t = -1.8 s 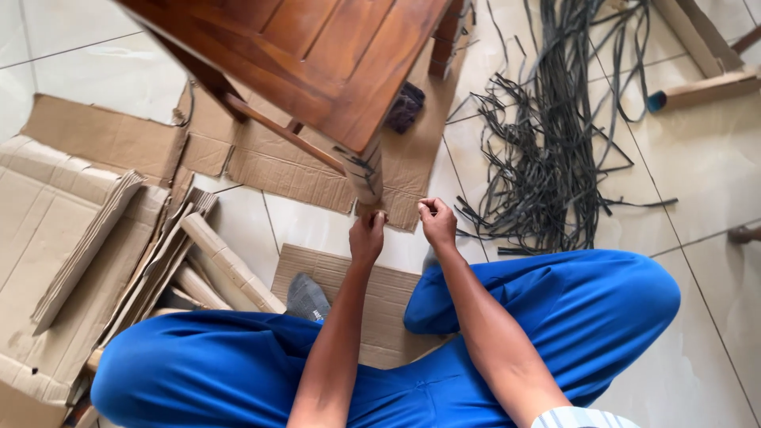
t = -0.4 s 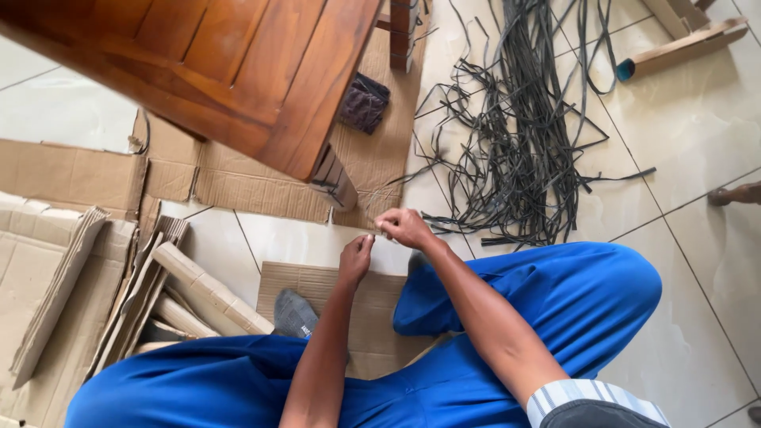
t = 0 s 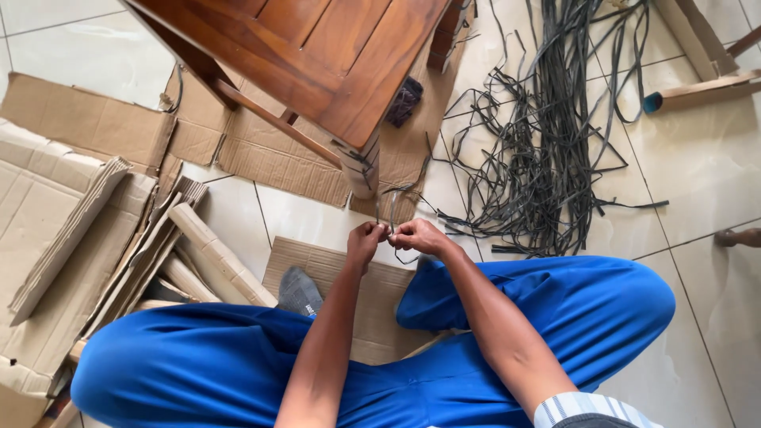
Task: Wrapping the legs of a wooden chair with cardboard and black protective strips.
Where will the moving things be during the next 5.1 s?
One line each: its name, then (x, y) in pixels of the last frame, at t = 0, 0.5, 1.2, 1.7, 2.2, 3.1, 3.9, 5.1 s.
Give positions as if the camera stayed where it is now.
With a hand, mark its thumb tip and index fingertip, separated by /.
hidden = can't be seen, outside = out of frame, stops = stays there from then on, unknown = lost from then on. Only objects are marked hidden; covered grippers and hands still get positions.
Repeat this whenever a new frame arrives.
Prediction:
black tying strip: (390, 226) (389, 226) (362, 165) (366, 172) (370, 188) (364, 192) (361, 192) (356, 191)
left hand: (384, 226)/(386, 226) (390, 235)/(393, 232) (330, 168)/(323, 151) (334, 169)/(340, 164) (347, 191)/(346, 187) (363, 191)/(361, 193) (360, 204)/(359, 193) (346, 186)/(350, 195)
right hand: (392, 241)/(393, 245) (394, 195)/(388, 193) (376, 160)/(374, 163) (383, 167)/(380, 174) (381, 182)/(379, 185) (368, 195)/(368, 196) (364, 194)/(367, 195) (361, 195)/(361, 195)

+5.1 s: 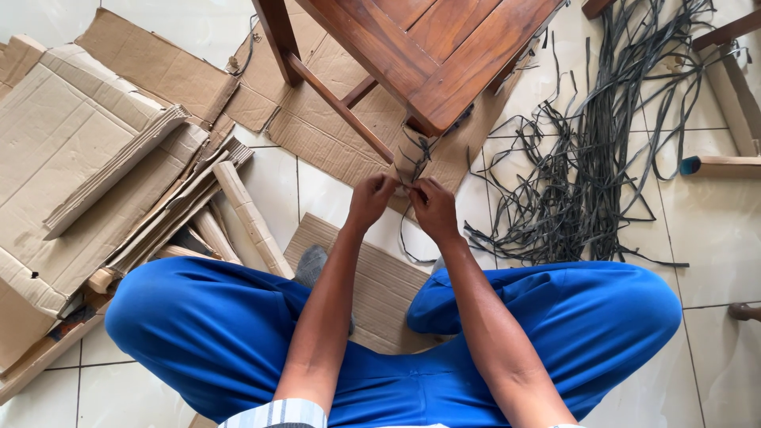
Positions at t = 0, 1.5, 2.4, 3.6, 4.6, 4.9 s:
left hand: (396, 178)/(396, 189) (399, 193)/(399, 187) (400, 201)/(400, 199) (396, 196)/(401, 192) (406, 180)/(407, 183) (407, 180)/(406, 185)
right hand: (411, 190)/(411, 190) (410, 198)/(407, 188) (430, 182)/(429, 179) (412, 191)/(412, 185) stops

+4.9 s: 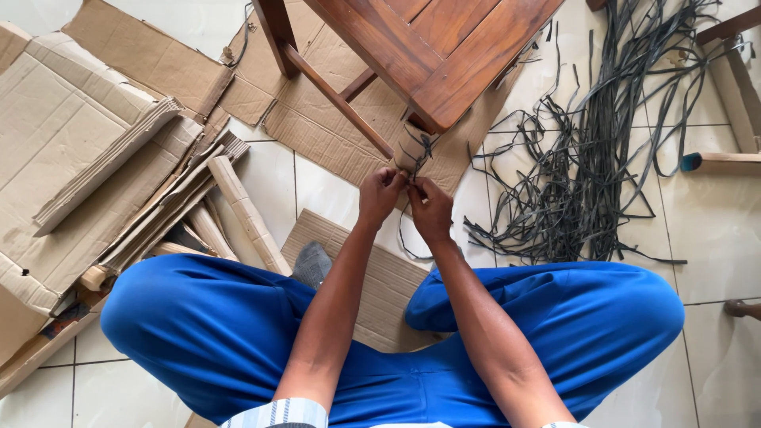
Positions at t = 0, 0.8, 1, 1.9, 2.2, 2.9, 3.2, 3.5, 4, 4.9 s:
right hand: (410, 186)/(410, 185) (412, 181)/(420, 181) (414, 180)/(417, 179) (411, 183)/(407, 181) (410, 185)/(407, 179) (410, 186)/(408, 180) (414, 186)/(415, 180) (419, 187)/(419, 183) (415, 192)/(416, 187) (401, 200)/(404, 201)

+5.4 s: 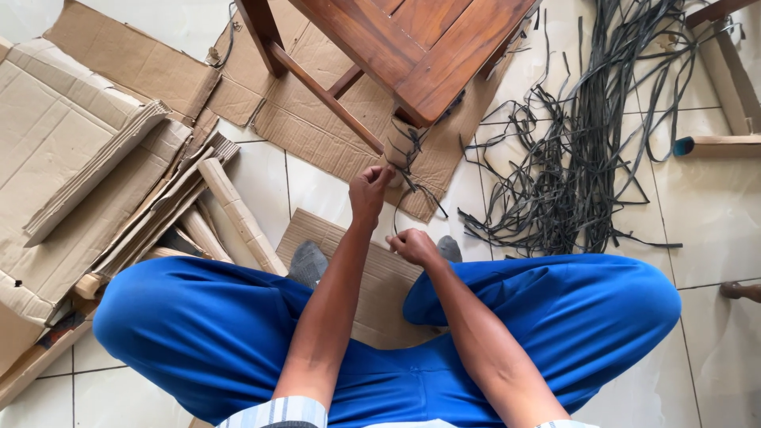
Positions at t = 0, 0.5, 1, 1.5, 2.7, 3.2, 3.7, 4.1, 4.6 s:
thin black tying strip: (395, 218) (395, 217) (381, 217) (374, 220) (433, 221) (432, 189) (375, 157) (375, 158) (373, 163)
left hand: (395, 169)/(392, 173) (392, 207)/(389, 203) (382, 217)/(377, 215) (373, 207)/(376, 200) (388, 190)/(377, 169) (383, 185)/(387, 158) (379, 168)/(378, 144) (380, 164)/(381, 162) (377, 168)/(380, 168)
right hand: (390, 242)/(393, 252) (392, 251)/(387, 235) (384, 236)/(380, 232) (392, 230)/(388, 233) (449, 188)/(448, 186) (433, 172)/(425, 165) (421, 169)/(425, 160) (419, 169)/(428, 156) (421, 166)/(416, 165)

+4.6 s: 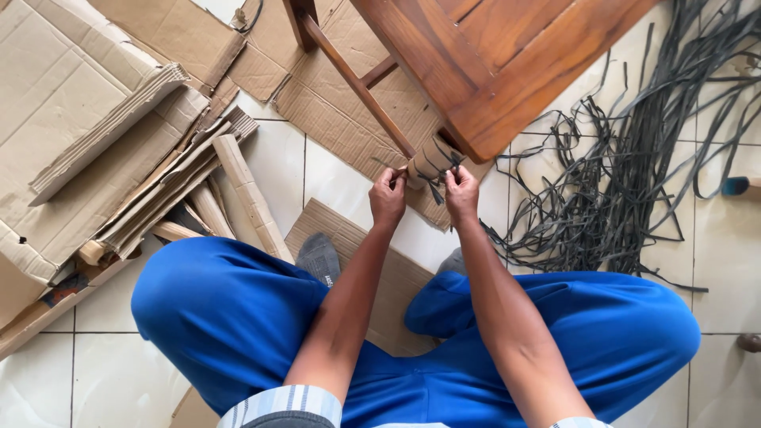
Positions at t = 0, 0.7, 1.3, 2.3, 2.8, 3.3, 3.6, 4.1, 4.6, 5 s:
thin black tying strip: (408, 177) (419, 190) (410, 201) (407, 194) (411, 198) (409, 195) stops
left hand: (403, 174)/(406, 174) (404, 190)/(402, 186) (412, 201)/(408, 196) (404, 202)/(406, 200) (412, 205)/(410, 203) (407, 196)/(404, 202) (392, 186)/(400, 191) (404, 193)/(407, 193) (402, 201)/(401, 197) (403, 200)/(401, 202)
right hand: (448, 174)/(443, 174) (432, 186)/(430, 185) (420, 194)/(422, 195) (410, 195)/(415, 196) (419, 198)/(418, 192) (414, 203)/(409, 197) (411, 200)/(410, 199) (412, 200)/(411, 195) (414, 211)/(409, 200) (427, 193)/(429, 191)

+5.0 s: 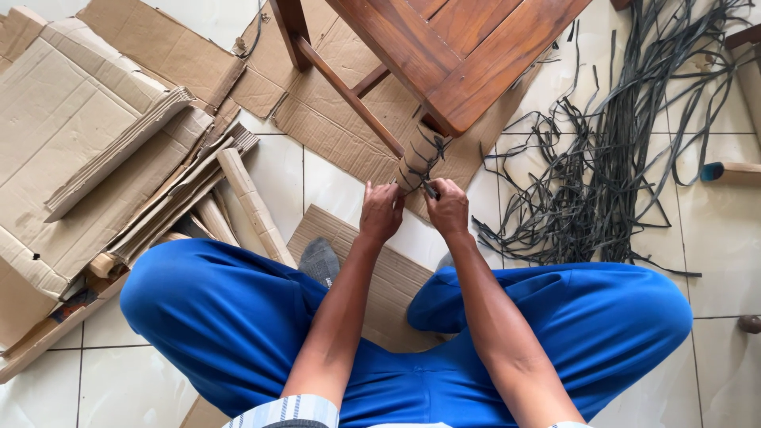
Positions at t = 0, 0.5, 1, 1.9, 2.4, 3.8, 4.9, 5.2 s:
right hand: (425, 191)/(427, 188) (432, 185)/(434, 185) (431, 189)/(431, 188) (419, 196)/(413, 187) (411, 194)/(410, 189) (415, 190)/(419, 191) (414, 196)/(408, 189) (414, 197)/(409, 192)

